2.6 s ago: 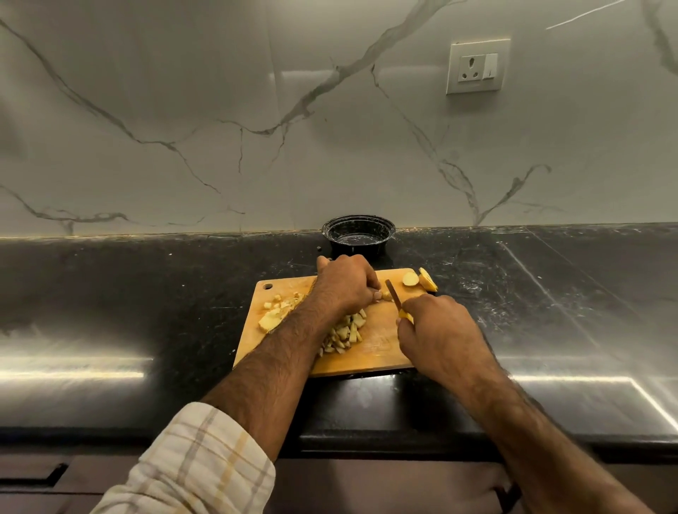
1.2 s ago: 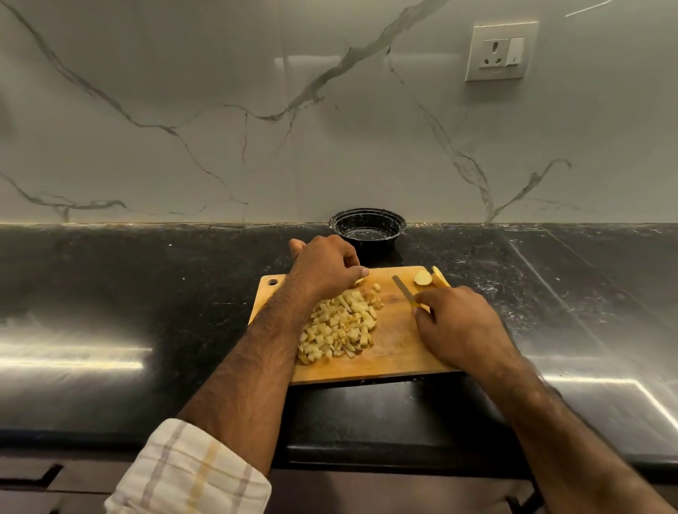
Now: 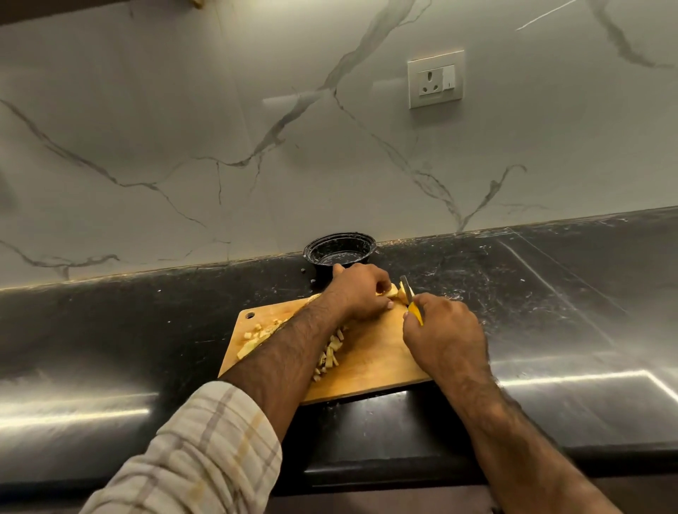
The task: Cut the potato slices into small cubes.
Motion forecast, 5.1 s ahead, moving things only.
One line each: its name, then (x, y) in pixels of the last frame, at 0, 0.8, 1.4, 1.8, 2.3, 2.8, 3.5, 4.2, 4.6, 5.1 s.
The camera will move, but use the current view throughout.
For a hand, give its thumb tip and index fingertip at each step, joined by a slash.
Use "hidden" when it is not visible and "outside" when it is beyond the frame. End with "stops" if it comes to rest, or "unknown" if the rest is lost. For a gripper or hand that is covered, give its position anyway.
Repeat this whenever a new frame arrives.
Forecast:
small knife with yellow handle: (411, 302) (390, 319) (383, 320) (374, 321) (367, 316) (369, 324) (381, 334) (363, 320) (385, 318) (394, 317)
small round potato slice: (391, 290) (361, 312) (360, 313) (362, 315) hidden hidden (360, 316) (361, 315) (361, 314) (366, 307)
left hand: (394, 299)/(390, 288) (367, 319)/(362, 304) (366, 315)/(365, 304) (362, 314)/(365, 305) (366, 314)/(365, 310) (364, 314)/(362, 307) (362, 310)/(360, 307) (362, 313)/(361, 310) (361, 309)/(359, 306) (371, 310)/(367, 304)
right hand: (407, 309)/(412, 301) (387, 331)/(395, 316) (377, 329)/(385, 319) (369, 327)/(376, 317) (376, 336)/(376, 339) (369, 334)/(373, 335) (383, 345)/(388, 345) (370, 334)/(370, 331) (391, 324)/(391, 318) (395, 324)/(399, 320)

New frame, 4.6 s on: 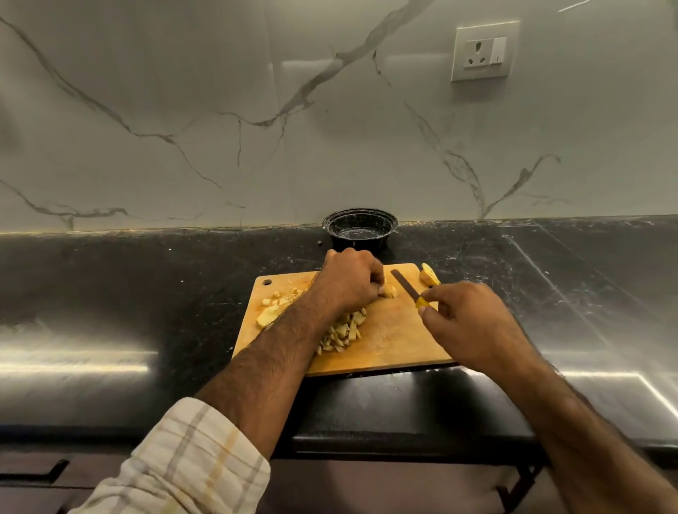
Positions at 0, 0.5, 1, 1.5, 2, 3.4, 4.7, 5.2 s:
small knife with yellow handle: (415, 296) (422, 296) (416, 301) (410, 304) (405, 294) (405, 306) (407, 296) (399, 302)
right hand: (423, 302)/(420, 296) (424, 303)/(426, 299) (419, 306)/(422, 304) (410, 312)/(414, 312) (406, 298)/(410, 302) (415, 324)/(413, 322) (414, 306)/(415, 302) (405, 319)/(404, 310)

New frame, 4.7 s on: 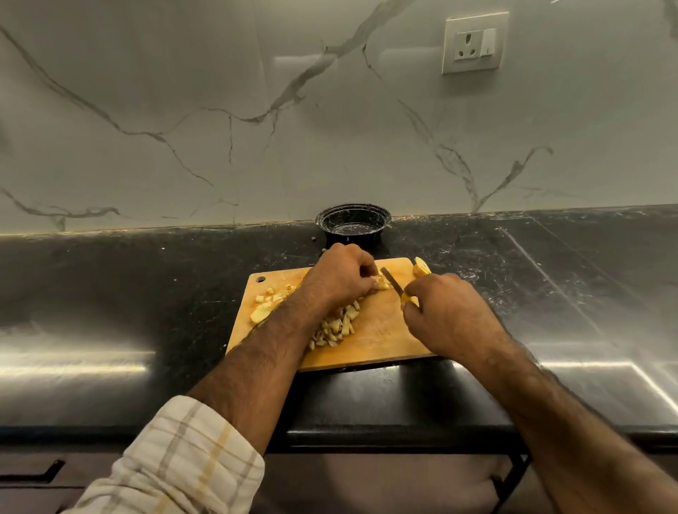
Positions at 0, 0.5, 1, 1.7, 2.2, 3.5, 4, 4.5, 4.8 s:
small knife with yellow handle: (399, 290) (391, 296) (389, 286) (396, 291) (393, 301) (371, 290) (375, 287) (385, 280) (360, 287)
left hand: (378, 281)/(377, 274) (381, 283)/(377, 279) (378, 283)/(375, 280) (372, 282)/(371, 281) (377, 280)/(371, 280) (333, 270)/(335, 262) (345, 263)/(340, 263) (315, 268)/(319, 266) (313, 261)/(318, 262)
right hand: (406, 300)/(407, 296) (398, 313)/(397, 304) (396, 295)/(394, 291) (399, 300)/(399, 294) (401, 317)/(399, 312) (383, 294)/(375, 284) (392, 283)/(383, 283) (396, 284)/(397, 280) (371, 291)/(366, 277)

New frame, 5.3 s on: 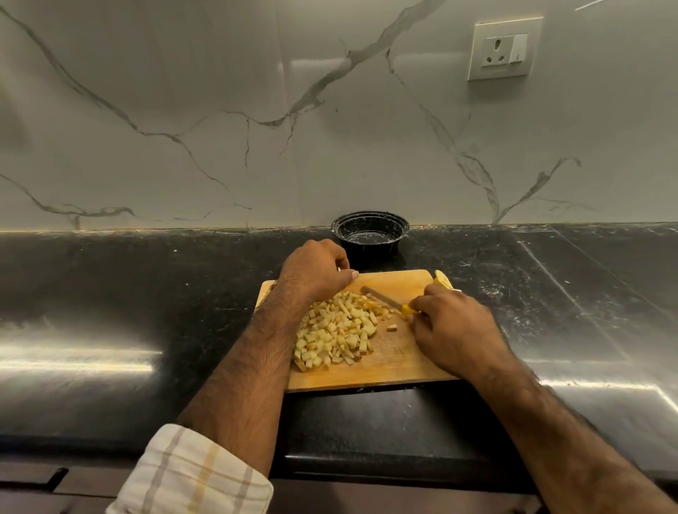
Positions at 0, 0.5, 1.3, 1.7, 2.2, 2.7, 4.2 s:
small knife with yellow handle: (397, 305) (420, 285) (410, 324) (402, 331) (483, 305) (485, 305) (423, 308)
thin oval potato slice: hidden hidden (443, 290) (443, 290) (447, 283) (454, 289) (411, 305)
left hand: (356, 270)/(347, 269) (375, 280)/(368, 271) (379, 273)/(371, 271) (378, 263)/(366, 267) (453, 297)/(451, 258) (447, 299)/(451, 288) (403, 303)/(401, 299)
right hand: (408, 311)/(409, 309) (427, 299)/(433, 305) (424, 342)/(427, 348) (409, 348)/(416, 350) (485, 317)/(487, 327) (489, 313)/(491, 324) (430, 324)/(428, 310)

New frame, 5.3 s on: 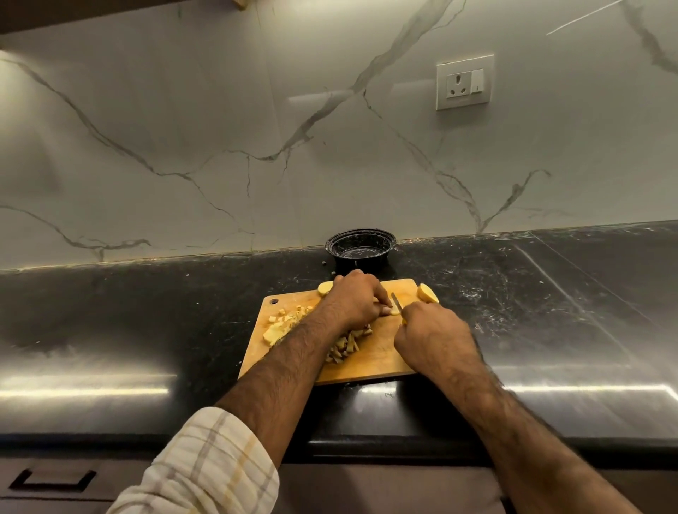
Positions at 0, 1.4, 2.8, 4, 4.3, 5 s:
small knife with yellow handle: (399, 308) (408, 330) (428, 311) (422, 305) (409, 304) (408, 308)
left hand: (390, 309)/(389, 305) (386, 306)/(384, 303) (391, 305)/(384, 292) (375, 303)/(387, 296) (389, 301)/(389, 294) (389, 300)/(385, 292)
right hand: (407, 326)/(405, 322) (414, 350)/(414, 335) (431, 318)/(435, 314) (425, 322)/(429, 310) (412, 317)/(415, 306) (410, 324)/(413, 311)

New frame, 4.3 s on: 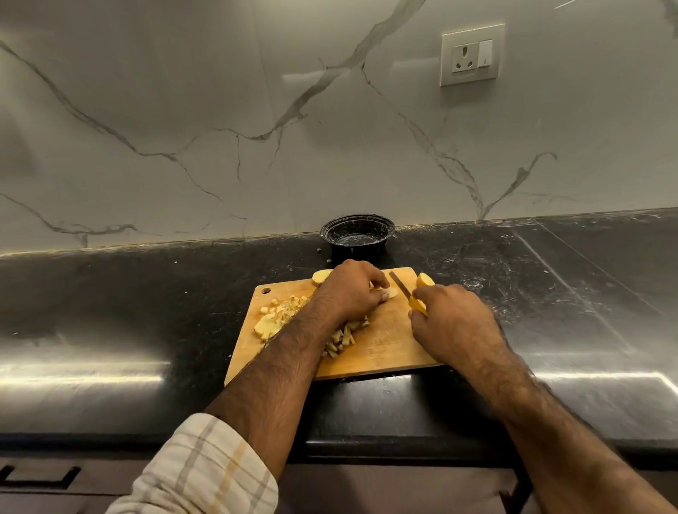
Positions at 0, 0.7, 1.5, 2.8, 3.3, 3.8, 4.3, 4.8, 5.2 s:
small knife with yellow handle: (409, 295) (407, 299) (399, 301) (394, 314) (397, 306) (389, 295) (422, 296) (420, 308) (396, 302)
left hand: (387, 292)/(387, 283) (387, 290)/(383, 281) (379, 291)/(376, 276) (374, 292)/(374, 288) (351, 259)/(349, 262) (344, 260)/(339, 265) (352, 269)/(345, 271) (355, 276)/(347, 276) (353, 276)/(346, 276)
right hand: (412, 309)/(415, 297) (409, 317)/(413, 303) (404, 317)/(405, 305) (405, 338)/(399, 320) (404, 324)/(405, 317) (393, 305)/(394, 296) (422, 310)/(429, 303) (421, 318)/(428, 321) (401, 308)/(404, 305)

